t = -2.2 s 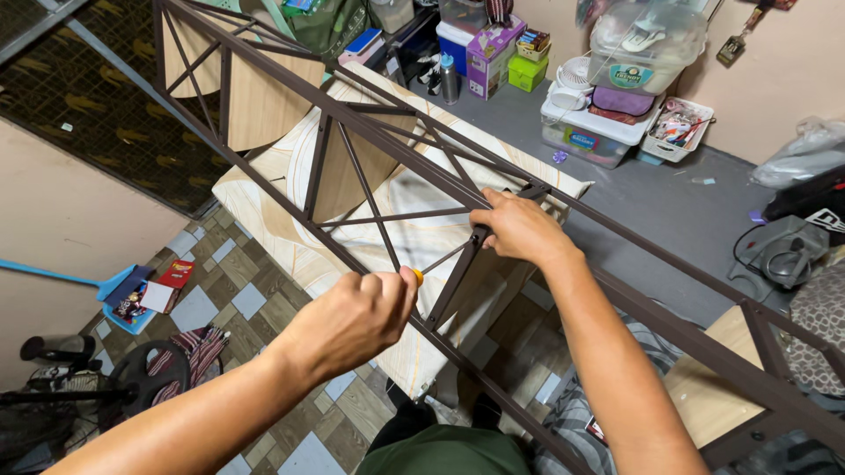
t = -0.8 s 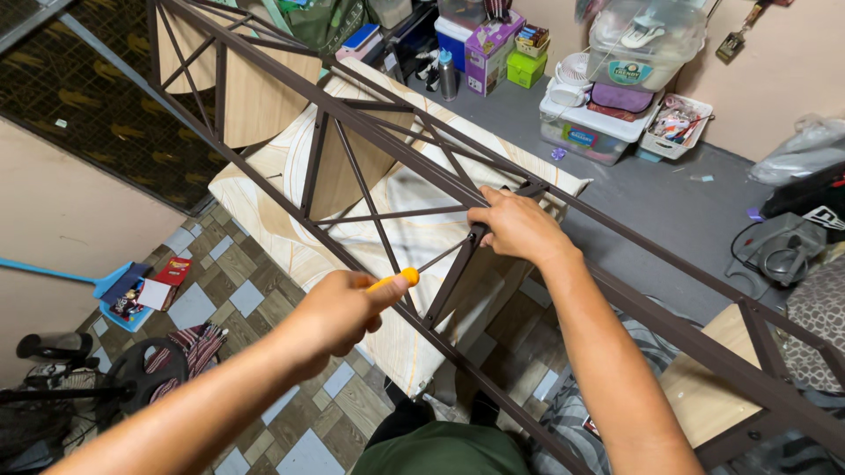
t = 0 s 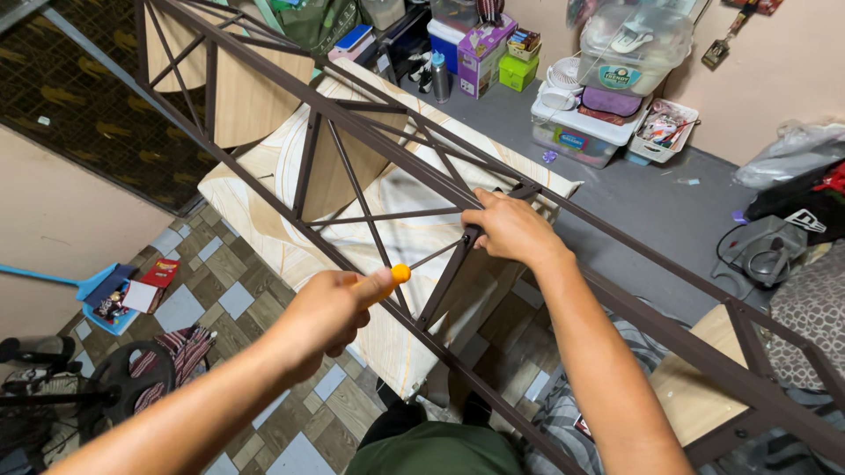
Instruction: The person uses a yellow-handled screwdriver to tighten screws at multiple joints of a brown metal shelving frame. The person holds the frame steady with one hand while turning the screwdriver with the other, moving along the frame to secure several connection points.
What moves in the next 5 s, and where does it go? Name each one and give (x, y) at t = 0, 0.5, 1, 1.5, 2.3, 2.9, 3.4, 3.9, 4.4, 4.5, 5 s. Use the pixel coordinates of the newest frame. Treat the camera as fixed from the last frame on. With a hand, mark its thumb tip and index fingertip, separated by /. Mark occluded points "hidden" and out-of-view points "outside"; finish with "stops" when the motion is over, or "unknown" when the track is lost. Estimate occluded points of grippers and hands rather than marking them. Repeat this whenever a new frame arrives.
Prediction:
yellow-handled screwdriver: (399, 274) (408, 279) (399, 275) (402, 276) (413, 278) (415, 281) (406, 274) (406, 276) (408, 276) (407, 277) (416, 272)
left hand: (386, 293)/(382, 303) (390, 317)/(384, 287) (374, 303)/(382, 272) (400, 286)/(382, 315) (385, 304)/(386, 274) (385, 313)/(393, 271) (372, 306)/(383, 271) (401, 296)/(389, 286) (429, 282)/(406, 273) (410, 288)/(398, 283) (380, 298)/(396, 259)

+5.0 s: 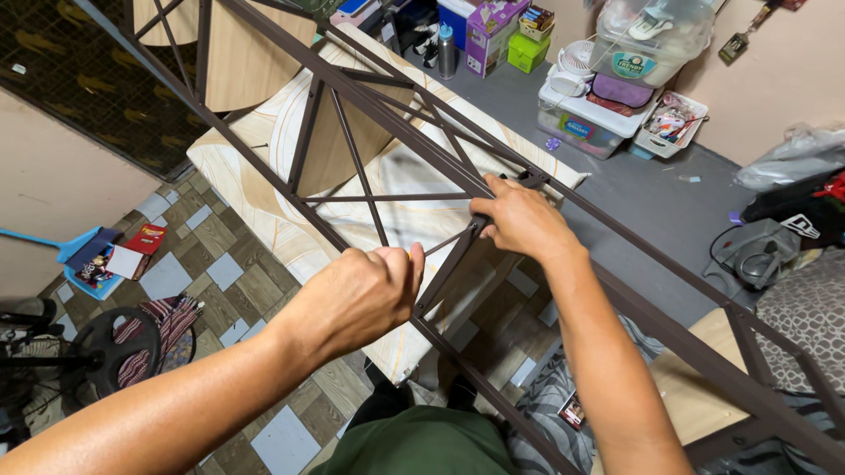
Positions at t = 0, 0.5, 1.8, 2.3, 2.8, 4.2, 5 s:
yellow-handled screwdriver: (425, 255) (417, 252) (126, 367) (140, 309) (153, 254) outside outside
left hand: (386, 279)/(405, 240) (403, 272)/(416, 238) (142, 354)/(139, 349) unknown
right hand: (486, 236)/(474, 210) (483, 237)/(471, 208) (224, 204)/(217, 185) (234, 146)/(245, 150) (258, 164)/(260, 164) outside outside

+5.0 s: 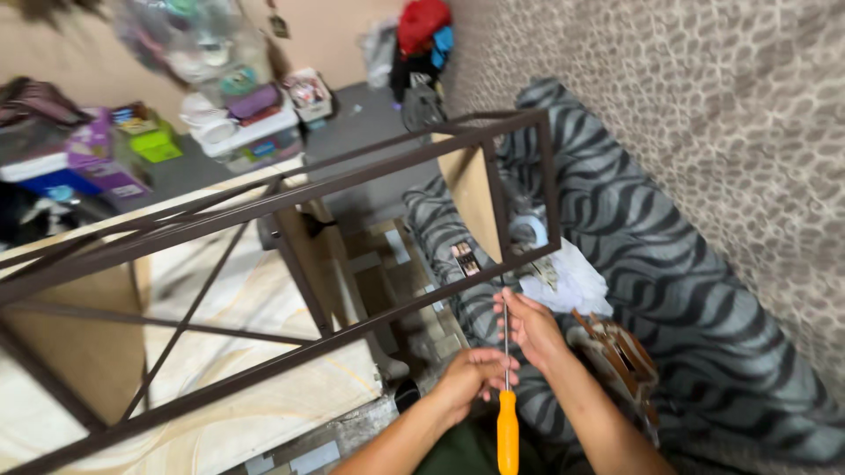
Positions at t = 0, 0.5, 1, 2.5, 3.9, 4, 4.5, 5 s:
yellow-handled screwdriver: (507, 393) (544, 338) (554, 325) (566, 314) (563, 312) (561, 311) (560, 295) (569, 287)
small black screw: (503, 282) (517, 255) (512, 250) (516, 252) (512, 249) (512, 248) (519, 239) (506, 247)
left hand: (506, 363)/(515, 367) (535, 306)/(542, 311) (543, 291)/(551, 296) (549, 277)/(564, 274) (546, 277)/(552, 285) (547, 274)/(552, 281) (543, 266)/(545, 279) (543, 266)/(547, 273)
right hand: (510, 292)/(498, 298) (521, 259)/(509, 269) (520, 256)/(506, 267) (527, 268)/(517, 275) (530, 268)/(522, 280) (530, 268)/(520, 279) (621, 323)/(613, 284) (593, 304)/(616, 305)

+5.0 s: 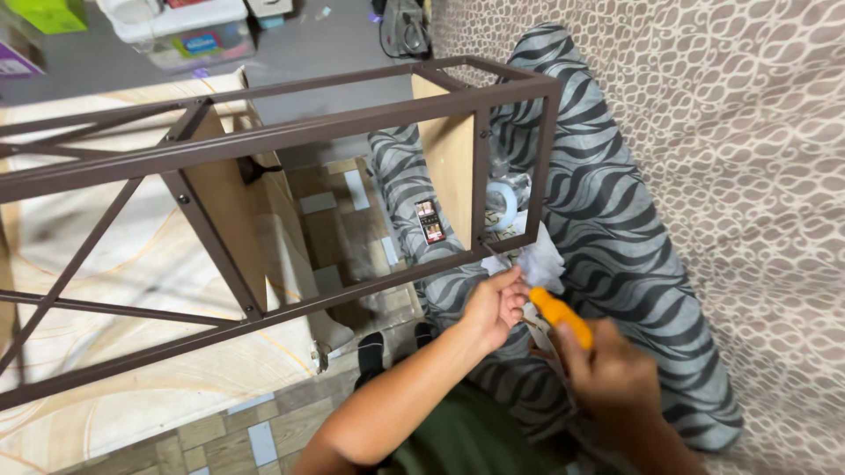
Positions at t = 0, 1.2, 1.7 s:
right hand: (565, 327)/(586, 329) (550, 347)/(578, 321) (560, 340)/(580, 320)

